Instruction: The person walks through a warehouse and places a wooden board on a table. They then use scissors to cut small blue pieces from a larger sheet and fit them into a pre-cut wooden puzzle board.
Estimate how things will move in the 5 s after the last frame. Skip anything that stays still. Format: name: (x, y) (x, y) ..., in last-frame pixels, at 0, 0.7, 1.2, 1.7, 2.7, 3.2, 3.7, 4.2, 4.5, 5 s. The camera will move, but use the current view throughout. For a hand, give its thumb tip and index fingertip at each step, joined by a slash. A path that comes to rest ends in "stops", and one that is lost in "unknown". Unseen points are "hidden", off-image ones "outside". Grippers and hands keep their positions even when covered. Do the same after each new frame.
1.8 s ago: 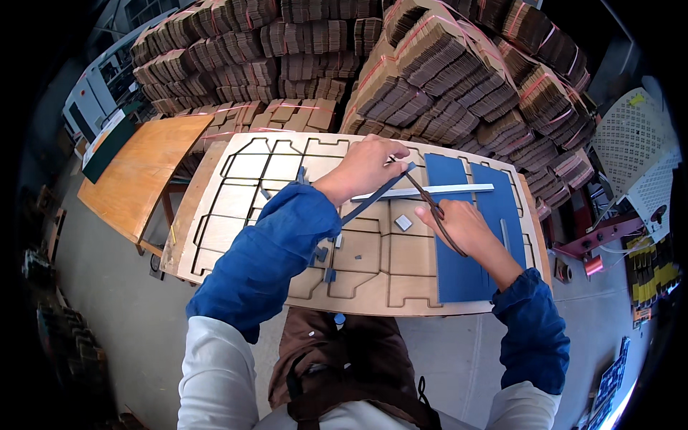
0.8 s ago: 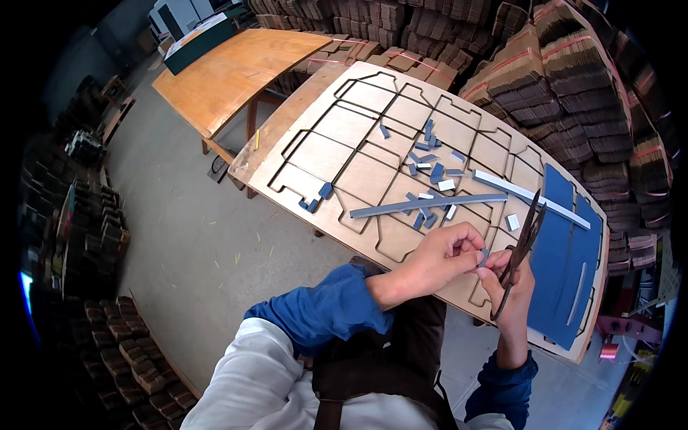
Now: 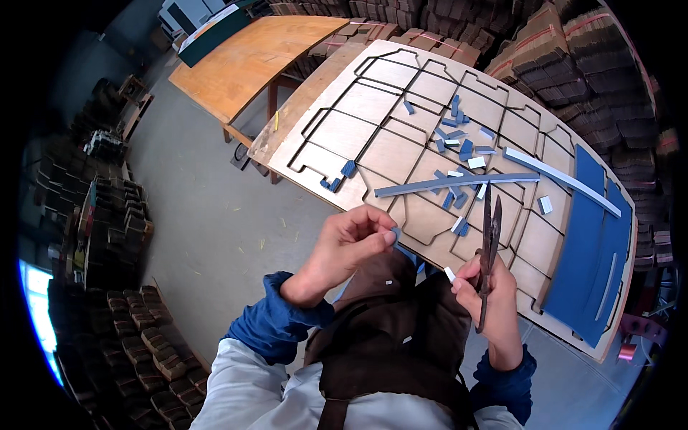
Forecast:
large metal scissors: (488, 256) (471, 310) (473, 311) (475, 308) (341, 263) (318, 223) (328, 216) (337, 216) (334, 215) (311, 224)
small blue foam piece: (394, 233) hidden hidden (340, 189) (340, 189) (345, 190) (344, 191) (343, 190) stops
white backing paper scrap: (449, 274) (443, 334) (444, 335) (443, 336) hidden hidden hidden hidden hidden hidden
left hand: (391, 236)/(392, 229) (340, 189)/(337, 181) (339, 188)/(336, 182) (325, 190)/(317, 182) (330, 264)/(364, 264) (331, 229)/(331, 230) (339, 217)/(338, 214) (345, 221)/(344, 205) (342, 220)/(343, 204) (323, 226)/(326, 216)
right hand: (452, 283)/(467, 276) (448, 331)/(459, 324) (449, 332)/(462, 325) (450, 331)/(461, 325) (351, 307)/(365, 284) (360, 189)/(366, 184) (360, 190)/(366, 190) (362, 188)/(367, 186) (360, 186)/(364, 181) (357, 193)/(361, 185)

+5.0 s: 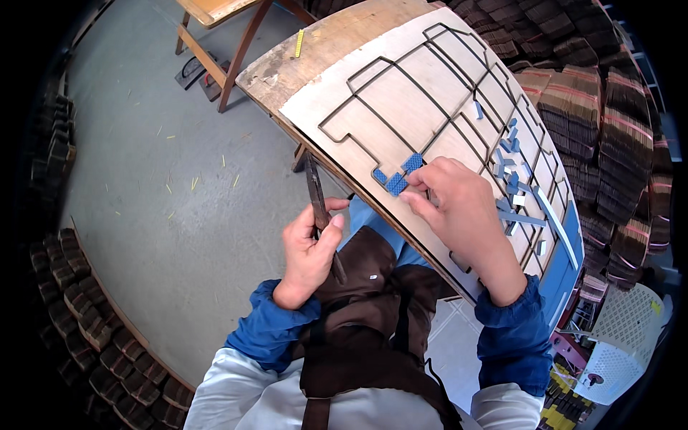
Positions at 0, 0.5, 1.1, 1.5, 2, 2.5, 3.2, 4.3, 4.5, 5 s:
large metal scissors: (319, 210) (322, 210) (349, 210) (360, 215) (364, 210) (365, 211) (401, 299) (438, 324) (435, 329) (458, 324)
small blue foam piece: (491, 255) (491, 255) (491, 255) (491, 255) (491, 255) (491, 255) (491, 255) (491, 255) (491, 255) (483, 270)
left hand: (339, 217)/(342, 202) (344, 217)/(347, 204) (368, 226)/(368, 201) (375, 228)/(375, 201) (378, 226)/(376, 199) (377, 227)/(375, 197) (421, 322)/(422, 307) (390, 178)/(408, 162) (479, 237)/(487, 229) (477, 269)/(485, 260)
right hand: (411, 194)/(418, 185) (405, 191)/(409, 183) (410, 193)/(418, 191) (409, 190)/(417, 188) (407, 186)/(413, 181) (403, 195)/(410, 189) (376, 344)/(381, 315) (424, 345)/(431, 332) (422, 349)/(432, 335) (434, 344)/(444, 334)

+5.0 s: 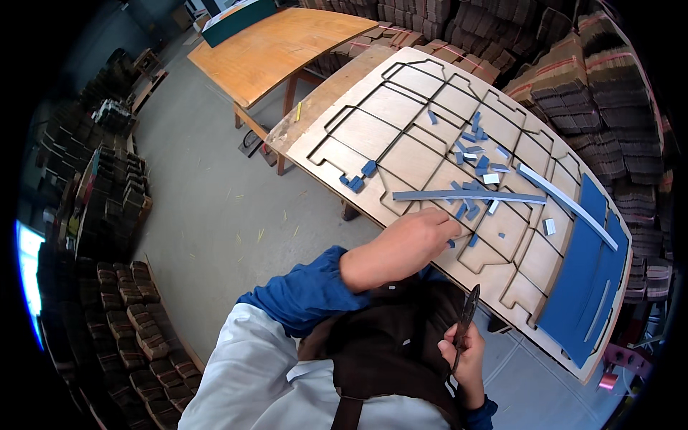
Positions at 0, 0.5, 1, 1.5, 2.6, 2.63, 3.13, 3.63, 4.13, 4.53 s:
large metal scissors: (464, 322) (437, 308) (440, 308) (443, 302) (394, 298) (396, 299) (413, 311) (425, 314) (515, 303) (493, 284)
small blue foam piece: (450, 244) (346, 193) (349, 193) (346, 188) (351, 203) (350, 202) (372, 193) (396, 185) (420, 176) (420, 176)
wide white-backed blue foam piece: (491, 178) (491, 178) (491, 178) (491, 178) (491, 178) (491, 178) (491, 178) (490, 185) (512, 218) (458, 274)
left hand: (450, 247)/(454, 236) (336, 199)/(340, 189) (340, 197)/(344, 188) (334, 212)/(344, 189) (348, 210)/(346, 196) (350, 208)/(348, 194) (444, 174)/(452, 166) (481, 186)/(491, 178) (503, 223)/(509, 208) (451, 278)/(462, 266)
right hand: (437, 343)/(451, 335) (410, 332)/(427, 322) (412, 328)/(428, 320) (413, 324)/(428, 316) (379, 313)/(395, 304) (381, 314)/(397, 305) (400, 326)/(415, 314) (413, 330)/(425, 314) (475, 311)/(493, 302) (456, 285)/(474, 276)

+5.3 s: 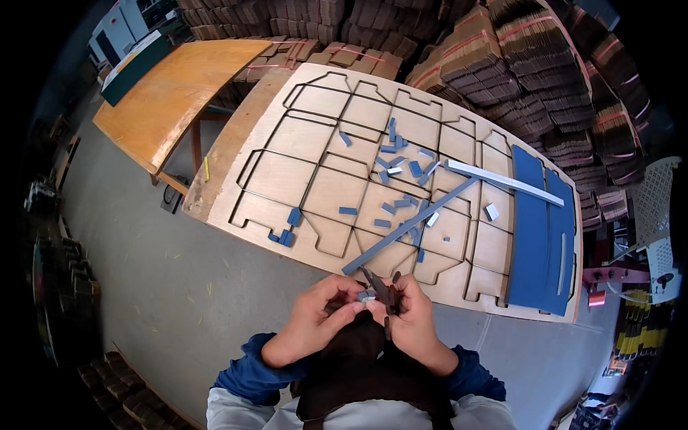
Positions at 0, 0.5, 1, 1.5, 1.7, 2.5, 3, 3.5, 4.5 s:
large metal scissors: (385, 296) (428, 263) (456, 230) (470, 215) (446, 198) (426, 271) (430, 288) (434, 280) (439, 269)
wide white-backed blue foam piece: (367, 296) (382, 290) (451, 244) (456, 241) (458, 240) (465, 236) (465, 236) (465, 236) hidden
small blue foam piece: (391, 134) (391, 134) (391, 134) (399, 154) (406, 211) (281, 254) (279, 244) (275, 244) (285, 246)
left hand: (357, 306)/(360, 288) (374, 299)/(383, 278) (381, 135)/(383, 123) (397, 159)/(399, 152) (398, 212)/(401, 203) (277, 263)/(278, 253) (269, 254)/(275, 247) (272, 266)/(275, 247) (293, 273)/(290, 257)
right hand: (369, 305)/(387, 293) (389, 296)/(403, 285) (455, 256)/(469, 247) (451, 242)/(463, 236) (420, 235)/(432, 224) (394, 292)/(408, 277) (399, 308)/(414, 290) (401, 304)/(415, 287) (405, 292)/(429, 276)

